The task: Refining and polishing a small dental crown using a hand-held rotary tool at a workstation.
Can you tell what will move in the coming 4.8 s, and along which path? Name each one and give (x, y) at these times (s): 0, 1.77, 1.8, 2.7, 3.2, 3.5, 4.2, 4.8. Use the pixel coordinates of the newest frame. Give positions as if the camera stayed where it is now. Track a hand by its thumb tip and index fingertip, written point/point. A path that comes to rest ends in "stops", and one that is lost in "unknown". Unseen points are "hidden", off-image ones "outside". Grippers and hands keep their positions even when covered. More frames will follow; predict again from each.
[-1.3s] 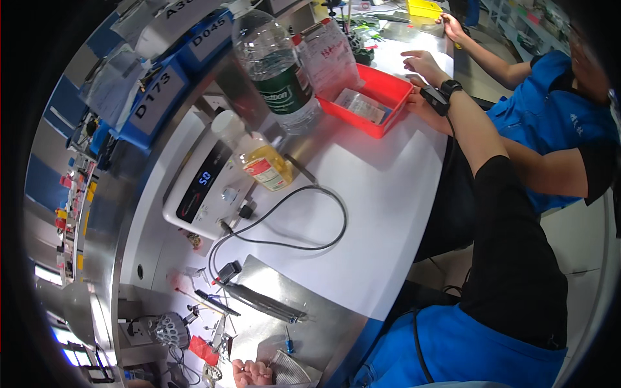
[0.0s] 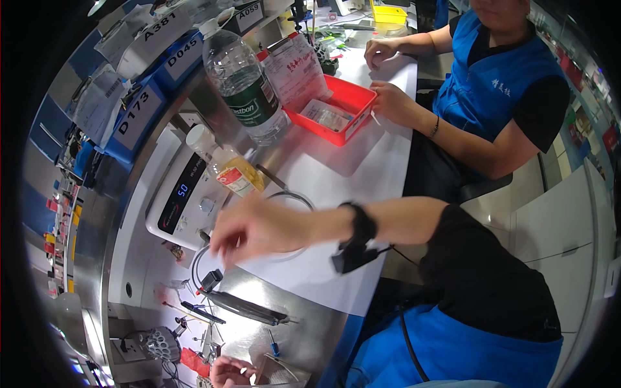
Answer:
left hand: (244, 351)/(238, 343) (222, 346)/(220, 338) (217, 342)/(214, 334) (210, 317)/(206, 309) (213, 327)/(209, 318) (214, 343)/(209, 335) (215, 349)/(213, 340) (223, 347)/(221, 336)
right hand: (231, 267)/(221, 254) (247, 355)/(239, 352) (247, 355)/(240, 352) (248, 358)/(242, 357) (237, 342)/(233, 338) (246, 335)/(244, 328) (213, 275)/(190, 258) (238, 294)/(184, 270)

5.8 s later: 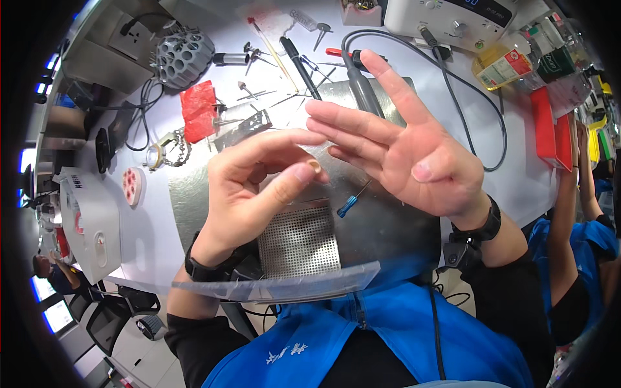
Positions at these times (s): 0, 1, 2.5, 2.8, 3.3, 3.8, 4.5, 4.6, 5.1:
small ivory dental crown: (313, 167) (324, 184) hidden (314, 181) (293, 200) (300, 214) stops
dark grey rotary handpiece: (365, 97) (365, 97) (365, 97) (365, 97) (393, 104) (330, 181) (367, 204) (366, 203) (363, 199)
left hand: (307, 173)/(316, 137) (316, 188)/(325, 151) (325, 178)/(316, 135) (311, 196)/(316, 157) (293, 212)/(288, 188) (295, 214)/(267, 172) (290, 217)/(255, 181) stops
right hand: (428, 164)/(363, 58) (396, 163)/(339, 111) (349, 187)/(324, 165) (376, 155)/(350, 105) (385, 100)/(374, 66) (322, 212)/(322, 197) (327, 225)/(322, 211) (326, 225)/(320, 212) (315, 221)/(320, 209)

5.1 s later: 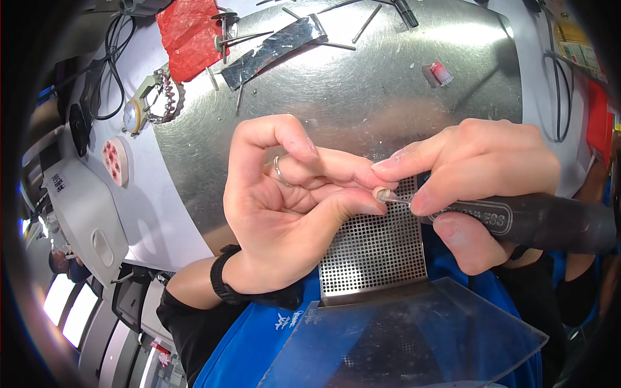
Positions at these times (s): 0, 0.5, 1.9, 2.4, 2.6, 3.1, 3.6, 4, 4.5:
small ivory dental crown: (381, 194) (379, 176) hidden hidden hidden hidden hidden hidden hidden
dark grey rotary handpiece: (521, 221) (518, 51) (491, 73) stops
small pink-tipped tooth die: (441, 74) (441, 74) hidden hidden hidden hidden hidden (402, 79) hidden
left hand: (357, 187)/(303, 141) (360, 173)/(332, 107) (394, 85)/(413, 68) (259, 59)/(266, 41) (251, 46)/(256, 29) (240, 62)/(240, 52) outside (412, 96)/(411, 97) (338, 149)/(345, 99)
right hand: (432, 229)/(425, 197) (514, 79)/(506, 65) (616, 158)/(615, 156) (602, 135)/(602, 136) (600, 140)/(601, 138) unknown

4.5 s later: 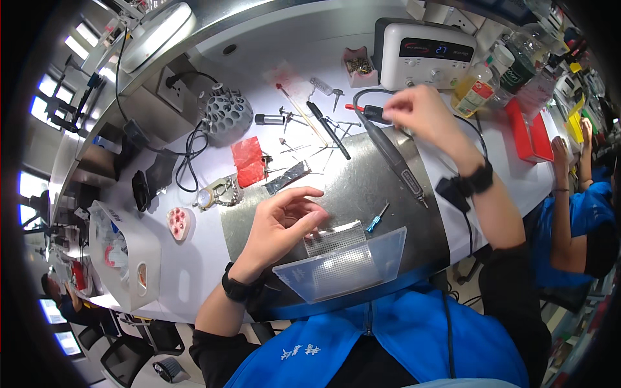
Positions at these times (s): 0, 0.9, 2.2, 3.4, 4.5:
red plastic tray with clipped work order: (530, 133) (530, 133) (506, 160) (512, 156) (512, 156)
left hand: (320, 215)/(322, 194) (272, 202)/(273, 193) (202, 192)/(202, 185) (191, 195)/(189, 188) (210, 176)/(210, 171)
right hand: (386, 117)/(384, 113) (425, 146)/(429, 131) (509, 153)/(517, 125) (529, 157)/(524, 152) (497, 173)/(499, 171)

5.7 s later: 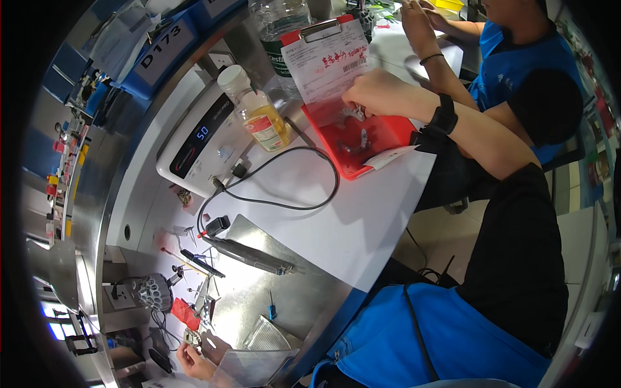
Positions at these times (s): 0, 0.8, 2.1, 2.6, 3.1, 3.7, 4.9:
blue-grey dental arch model: (355, 111) (361, 134) (241, 306) stops
left hand: (186, 346)/(182, 343) (190, 347)/(188, 344) (207, 345)/(200, 339) (216, 321)/(206, 314) (206, 302)/(204, 302) (201, 315)/(196, 309) (184, 320)/(179, 318)
right hand: (371, 110)/(358, 104) (376, 139)/(366, 132) (250, 299)/(231, 292) (219, 300)/(211, 297) (221, 292)/(209, 283) (225, 273)/(219, 276) (419, 98)/(410, 83)

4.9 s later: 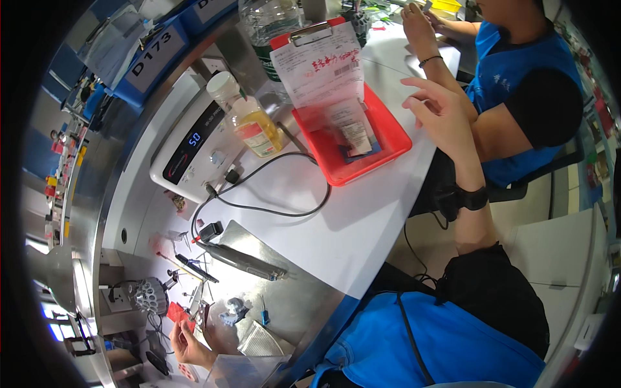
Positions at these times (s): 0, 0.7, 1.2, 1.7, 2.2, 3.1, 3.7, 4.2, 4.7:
left hand: (181, 325)/(176, 322) (177, 330)/(172, 328) (178, 330)/(173, 328) (180, 326)/(176, 323) (200, 316)/(197, 313) (226, 329)/(217, 325) (236, 324)/(224, 318) (228, 324)/(218, 320) (224, 323)/(215, 318)
right hand: (412, 102)/(403, 86) (395, 104)/(388, 100) (396, 112)/(391, 107) (398, 109)/(393, 106) (262, 213)/(256, 220) (229, 327)/(225, 331) (239, 318)/(230, 318) (230, 320)/(226, 322) (232, 310)/(229, 312)

